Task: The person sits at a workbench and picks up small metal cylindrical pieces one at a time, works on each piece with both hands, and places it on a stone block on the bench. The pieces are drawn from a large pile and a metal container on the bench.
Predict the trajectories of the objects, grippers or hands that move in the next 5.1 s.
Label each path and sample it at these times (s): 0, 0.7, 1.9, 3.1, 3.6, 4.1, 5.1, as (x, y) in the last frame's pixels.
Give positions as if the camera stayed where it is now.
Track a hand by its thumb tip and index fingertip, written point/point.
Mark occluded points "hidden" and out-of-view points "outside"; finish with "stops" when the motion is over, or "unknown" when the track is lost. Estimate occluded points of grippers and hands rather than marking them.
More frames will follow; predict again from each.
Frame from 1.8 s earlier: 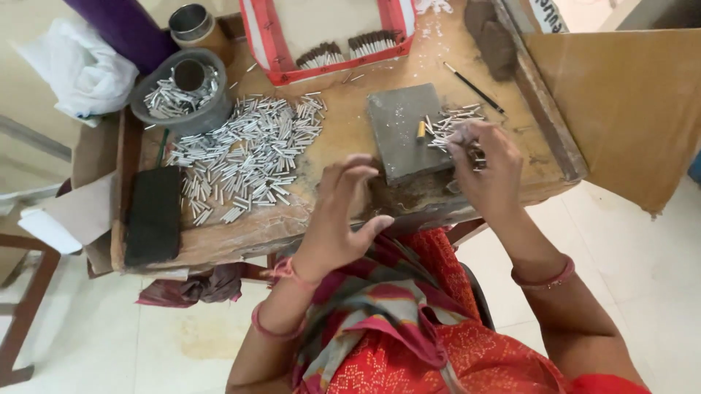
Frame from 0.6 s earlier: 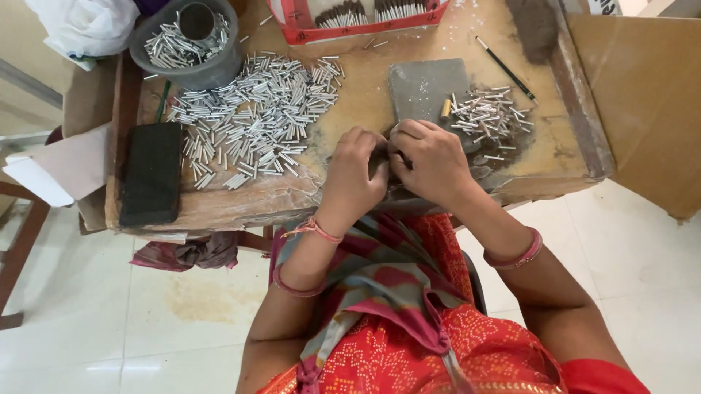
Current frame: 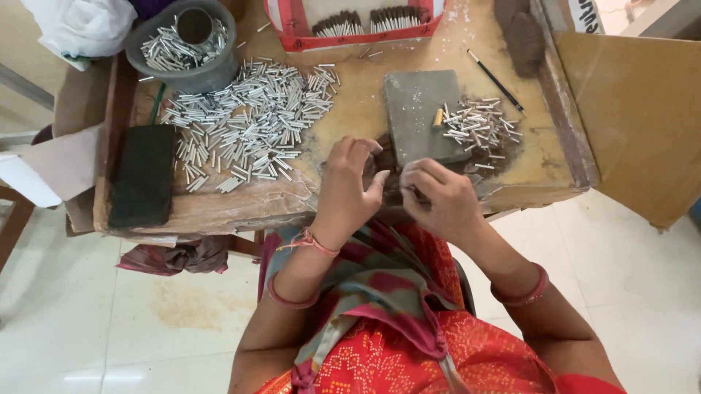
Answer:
left hand: (386, 173)/(380, 156) (380, 128)/(387, 124) (363, 175)/(368, 160) (404, 190)/(407, 182) (435, 165)/(437, 163) (424, 113)/(444, 104) (409, 151)/(420, 134)
right hand: (406, 184)/(408, 175) (402, 206)/(403, 198) (399, 168)/(400, 161) (415, 189)/(410, 190) (453, 179)/(453, 172) (459, 169)/(459, 163) (463, 170)/(462, 164)

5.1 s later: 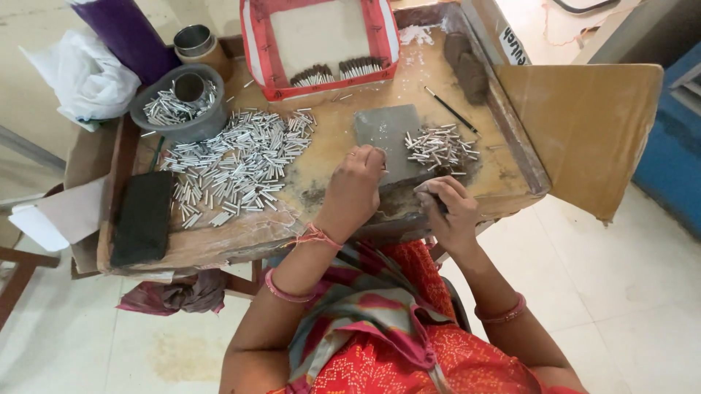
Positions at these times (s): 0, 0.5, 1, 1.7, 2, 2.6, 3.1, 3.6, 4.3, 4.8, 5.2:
left hand: (375, 179)/(382, 163) (389, 176)/(380, 167) (384, 178)/(378, 168) (381, 181)/(373, 171) (393, 190)/(385, 170) (375, 210)/(374, 201) (333, 203)/(329, 198) (338, 211)/(336, 207) (317, 184)/(318, 175) (375, 209)/(375, 201) (381, 222)/(382, 212)
right hand: (422, 190)/(420, 185) (402, 160)/(400, 158) (385, 174)/(383, 156) (386, 164)/(387, 154) (411, 169)/(409, 170) (390, 201)/(388, 192) (361, 203)/(357, 187) (365, 216)/(365, 210) (377, 209)/(380, 203) (396, 205)/(390, 203) (397, 223)/(389, 213)

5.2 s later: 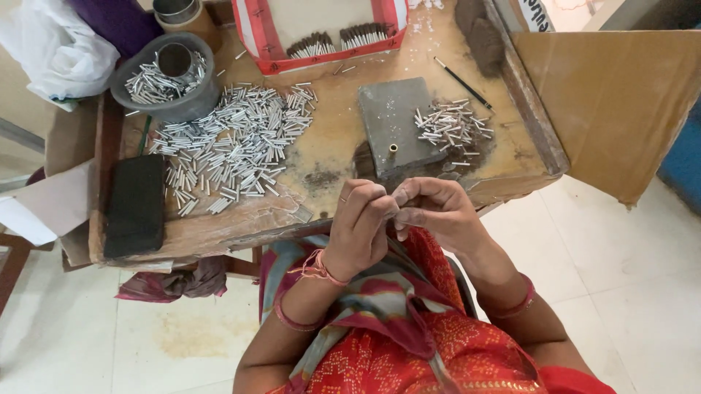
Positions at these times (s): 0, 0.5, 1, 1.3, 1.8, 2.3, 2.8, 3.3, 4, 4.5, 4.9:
small silver metal ferrule: hidden (402, 203) (398, 199) (400, 202) (402, 205) (405, 209) (408, 217) (406, 215) (414, 173) (419, 145) hidden
left hand: (390, 211)/(392, 200) (397, 207)/(387, 203) (394, 206)/(385, 204) (394, 207)/(386, 204) (393, 202)/(392, 206) (398, 207)/(390, 208) (400, 210)/(395, 216) (400, 213)/(392, 214) (405, 229)/(392, 229) (377, 199)/(367, 157) (369, 173)/(365, 162)
right hand: (407, 211)/(399, 200) (421, 205)/(419, 200) (413, 202)/(413, 198) (406, 206)/(406, 190) (411, 206)/(414, 194) (412, 210)/(419, 205) (411, 218)/(419, 214) (408, 218)/(415, 214) (415, 236)/(417, 228) (420, 157)/(422, 153) (393, 148)/(392, 134)

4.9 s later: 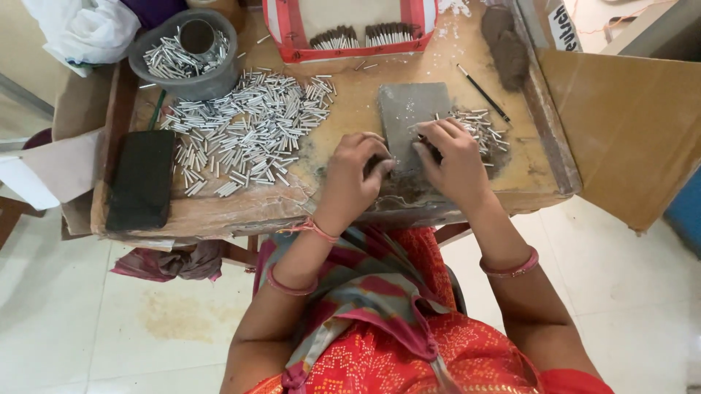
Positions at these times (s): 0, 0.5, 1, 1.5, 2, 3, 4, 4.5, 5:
left hand: (388, 169)/(386, 157) (360, 142)/(375, 137) (374, 174)/(374, 162) (380, 177)/(377, 161) (376, 172)/(381, 157) (404, 227)/(407, 222) (317, 171)/(317, 153) (293, 158)/(293, 143) (320, 175)/(320, 159)
right hand: (416, 145)/(416, 131) (384, 181)/(381, 164) (386, 172)/(385, 164) (405, 196)/(408, 191) (403, 212)/(403, 205) (392, 282)/(391, 264) (435, 193)/(435, 187) (433, 188)/(432, 179) (432, 190)/(433, 185)

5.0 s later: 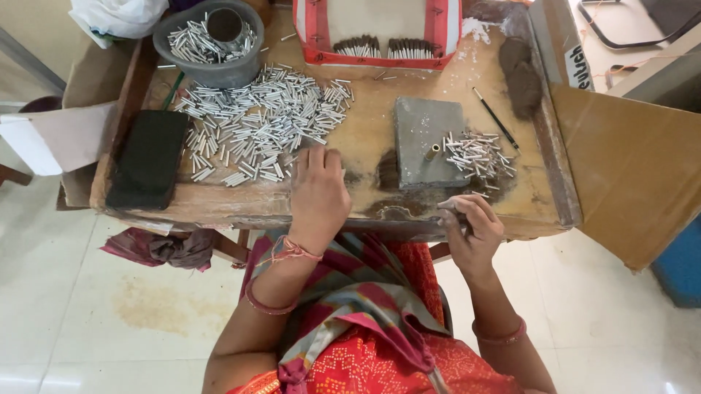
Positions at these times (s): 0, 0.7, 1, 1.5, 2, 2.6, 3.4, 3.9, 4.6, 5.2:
left hand: (336, 179)/(338, 164) (333, 182)/(322, 157) (336, 176)/(321, 156) (333, 181)/(329, 164) (341, 180)/(333, 167) (350, 182)/(342, 168) (330, 185)/(339, 164) (328, 188)/(340, 167) (335, 186)/(341, 168) (328, 181)/(335, 170)
right hand: (444, 208)/(445, 203) (443, 213)/(446, 208) (442, 214)/(446, 209) (442, 214)/(446, 211) (441, 216)/(445, 214) (441, 218)/(445, 216) (440, 219)/(444, 217) stops

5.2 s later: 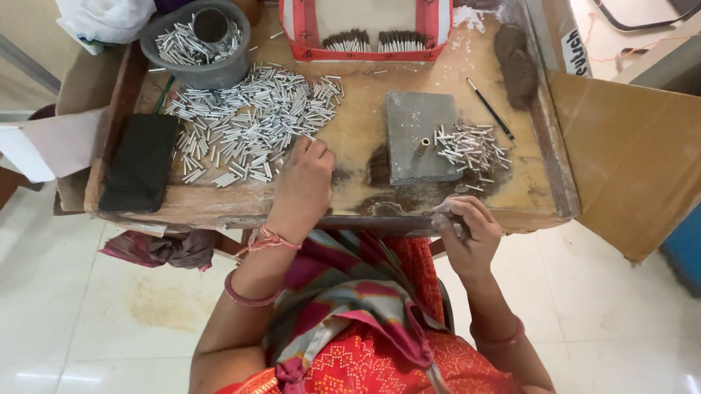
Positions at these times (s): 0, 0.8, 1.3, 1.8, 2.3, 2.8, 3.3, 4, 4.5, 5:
small silver metal ferrule: hidden (403, 206) hidden hidden hidden hidden hidden (428, 236) (425, 229) hidden
left hand: (320, 174)/(327, 163) (384, 208)/(396, 195) (417, 229)/(425, 222) (419, 229)/(422, 221) (423, 234)/(429, 224) (426, 238)/(435, 228) (420, 250)/(433, 235) (422, 240)/(416, 234) (421, 235)/(416, 229) (431, 244)/(432, 235)
right hand: (437, 215)/(443, 208) (421, 232)/(423, 228) (438, 241)/(436, 234) (439, 241)/(435, 235) (447, 240)/(442, 239) (441, 237)/(442, 234) (439, 252)/(434, 238) (450, 247)/(449, 241) (451, 245)/(446, 239) (440, 242)/(436, 238)

